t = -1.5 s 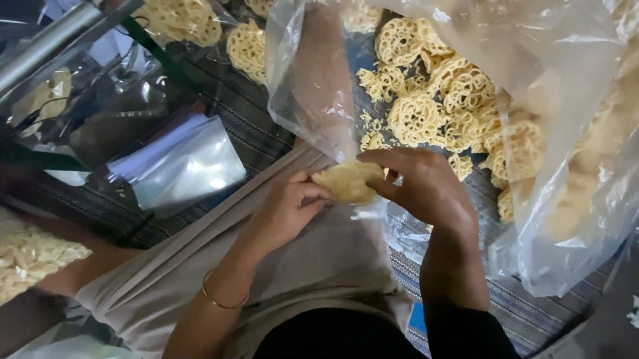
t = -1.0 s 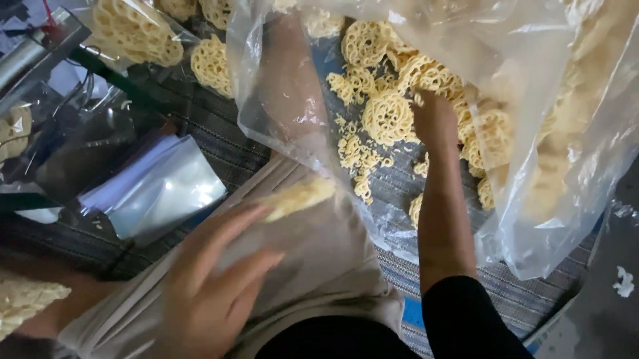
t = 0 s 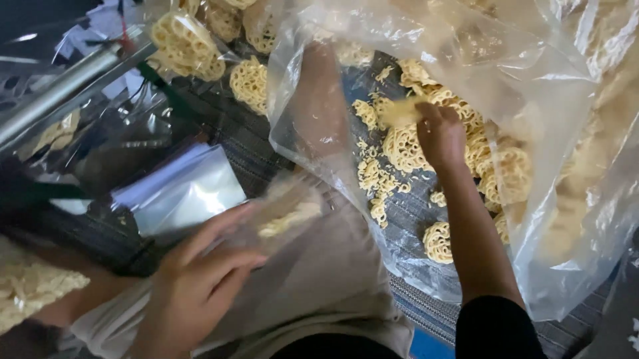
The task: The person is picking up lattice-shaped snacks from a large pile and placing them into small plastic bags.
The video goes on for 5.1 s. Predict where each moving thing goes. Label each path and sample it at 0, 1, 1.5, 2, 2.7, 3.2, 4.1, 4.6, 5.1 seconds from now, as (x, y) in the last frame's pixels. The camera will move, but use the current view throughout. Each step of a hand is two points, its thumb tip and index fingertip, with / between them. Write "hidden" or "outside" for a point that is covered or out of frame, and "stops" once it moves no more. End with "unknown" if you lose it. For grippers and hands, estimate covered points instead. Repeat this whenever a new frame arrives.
small clear plastic bag: (280, 217) (285, 242) (273, 236) (262, 260) (285, 266) (222, 260) (128, 222) (96, 195) (72, 170)
round lattice snack: (290, 218) (286, 252) (276, 239) (266, 283) hidden hidden hidden hidden hidden
round lattice snack: (401, 112) (255, 196) (232, 180) (243, 274) (273, 283) (189, 276) (79, 231) (75, 208) (58, 181)
left hand: (246, 259)/(259, 261) (270, 246)/(285, 246) (254, 254)/(269, 250) (251, 272)/(263, 268) (263, 236)/(267, 229) (185, 263)/(189, 253) (87, 249)/(83, 236) (31, 200)/(33, 198) outside
right hand: (423, 125)/(419, 104) (309, 166)/(300, 142) (314, 151)/(310, 122) (280, 245)/(259, 240) (316, 228)/(312, 219) (254, 223)/(254, 225) (173, 191)/(160, 192) (118, 137)/(128, 140) (85, 105)/(95, 110)

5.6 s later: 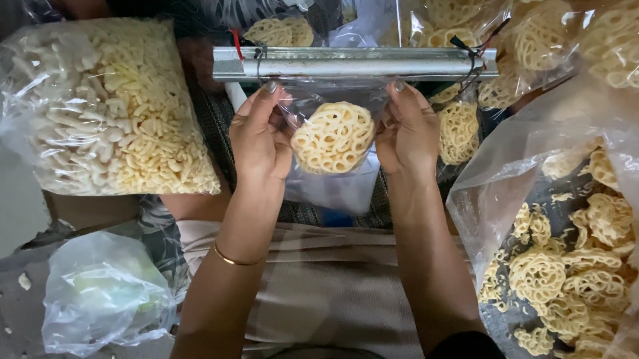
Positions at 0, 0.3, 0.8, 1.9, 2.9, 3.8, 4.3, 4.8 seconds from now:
small clear plastic bag: (334, 128) (333, 129) (346, 245) hidden hidden hidden hidden hidden
round lattice snack: (333, 138) (332, 138) (348, 240) hidden hidden hidden hidden hidden
small clear plastic bag: hidden hidden hidden (327, 188) (418, 287) (434, 314) (425, 289) (449, 299)
round lattice snack: (536, 275) (536, 275) (536, 275) (536, 275) (536, 275) (536, 275) (565, 264) (510, 257)
left hand: (276, 86)/(276, 89) (274, 88)/(276, 90) (320, 288)/(323, 286) (373, 211)/(366, 198) (423, 268)/(440, 253) (460, 347)/(460, 335) (448, 293)/(451, 295) (467, 322)/(477, 324)
right hand: (395, 88)/(391, 93) (392, 88)/(391, 93) (392, 246)/(382, 241) outside (430, 354)/(428, 352) (549, 289)/(621, 304) (582, 293)/outside (541, 292)/outside

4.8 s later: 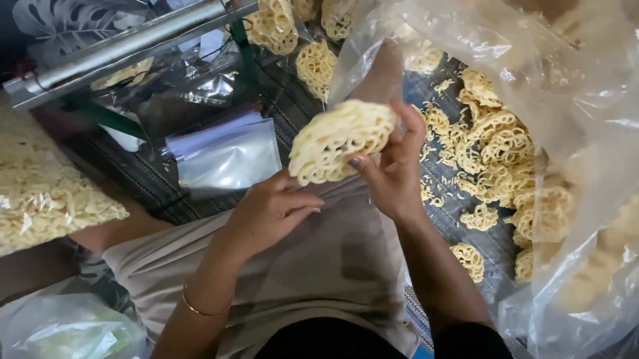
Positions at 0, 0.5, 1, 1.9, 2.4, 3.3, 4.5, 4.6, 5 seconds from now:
small clear plastic bag: (334, 204) (353, 207) (259, 162) (356, 216) (367, 222) (368, 228) (369, 228) (367, 231) (364, 252)
round lattice snack: (341, 142) (360, 210) (281, 152) (357, 228) (368, 234) (368, 230) (374, 234) (372, 236) (363, 257)
broken lattice snack piece: (434, 120) (434, 120) (416, 121) (369, 171) (364, 201) hidden hidden hidden hidden
broken lattice snack piece: (479, 216) (479, 216) (479, 216) (479, 216) (479, 216) (479, 216) (470, 215) (475, 207) (396, 229)
left hand: (315, 207)/(322, 204) (340, 209)/(343, 212) (279, 184)/(290, 186) (350, 217)/(359, 212) (361, 235)/(371, 230) (376, 261)/(378, 191) (378, 251)/(379, 198) (376, 253)/(381, 199) (366, 259)/(372, 216)
right hand: (351, 153)/(401, 100) (363, 228)/(336, 187) (412, 121)/(431, 98) (374, 194)/(356, 165) (375, 199)/(366, 187) (393, 229)/(404, 227) (463, 221)/(486, 210) (467, 210)/(491, 193) (407, 241)/(397, 221)

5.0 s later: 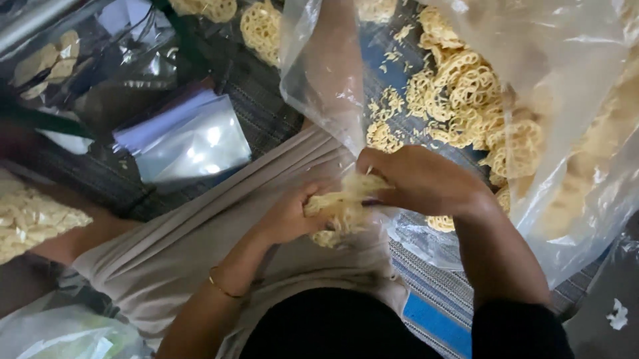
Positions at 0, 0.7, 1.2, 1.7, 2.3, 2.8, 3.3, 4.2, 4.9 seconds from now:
small clear plastic bag: (337, 214) (326, 244) (291, 208) (213, 199) (143, 162) (123, 138) (119, 138) (94, 104) (83, 106)
round lattice snack: (334, 219) (326, 252) (290, 212) (214, 203) (142, 166) (124, 139) (121, 142) (97, 107) (86, 109)
broken lattice snack piece: (361, 185) (313, 222) hidden hidden hidden hidden hidden hidden hidden
left hand: (335, 220)/(336, 176) (328, 239)/(332, 199) (255, 229)/(264, 156) (175, 208)/(171, 189) (84, 168)/(72, 182) (72, 166)/(55, 146) (52, 135)/(52, 130) outside/(3, 91) outside
right hand: (367, 193)/(357, 175) (342, 211)/(339, 211) (318, 210)/(317, 197) (263, 196)/(262, 200) (195, 108)/(202, 116) (175, 113)/(156, 94) (142, 66)/(149, 77) (103, 21)/(111, 27) (95, 20)/(104, 29)

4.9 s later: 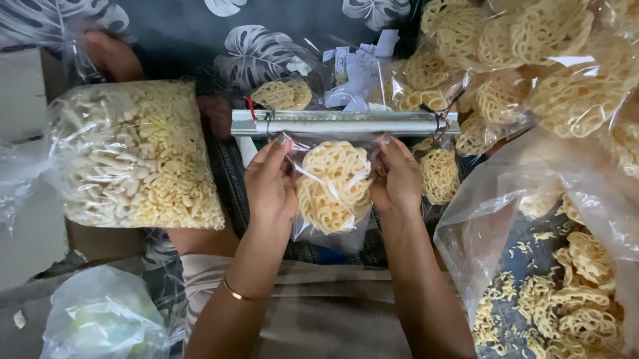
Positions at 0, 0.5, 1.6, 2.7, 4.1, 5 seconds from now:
small clear plastic bag: (332, 184) (347, 254) hidden hidden hidden hidden
round lattice snack: (333, 187) (345, 253) hidden hidden hidden hidden
left hand: (288, 143)/(288, 144) (298, 270)/(305, 288) (250, 232)/(251, 212) outside (484, 353)/(497, 352) outside
right hand: (385, 140)/(382, 145) (405, 223)/(406, 231) outside (473, 322)/(425, 261) outside outside

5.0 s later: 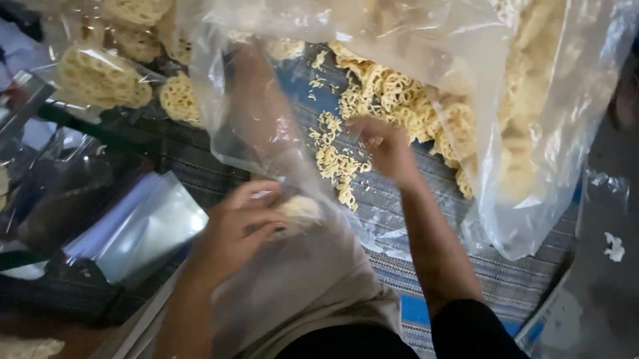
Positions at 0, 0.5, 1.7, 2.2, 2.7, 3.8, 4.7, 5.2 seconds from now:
small clear plastic bag: (292, 214) (274, 252) (284, 255) (308, 236) (267, 230) (255, 227) (257, 252) (144, 299)
small round lattice snack: (297, 213) (290, 269) (210, 336) (290, 253) (242, 268) (196, 288) (221, 290) outside
broken lattice snack piece: hidden hidden hidden hidden (369, 126) (266, 187) hidden hidden
left hand: (281, 225)/(290, 219) (216, 273)/(225, 278) (277, 256)/(284, 248) (300, 256)/(297, 219) (267, 255)/(271, 212) (255, 258)/(249, 205) (253, 285)/(226, 242) (130, 327)/(137, 317)
right hand: (359, 140)/(348, 129) (370, 127)/(371, 104) (284, 239)/(271, 237) (330, 159)/(315, 161) (366, 137)/(384, 122) (290, 185)/(242, 159) (299, 235)/(277, 203) (181, 289)/(176, 296)

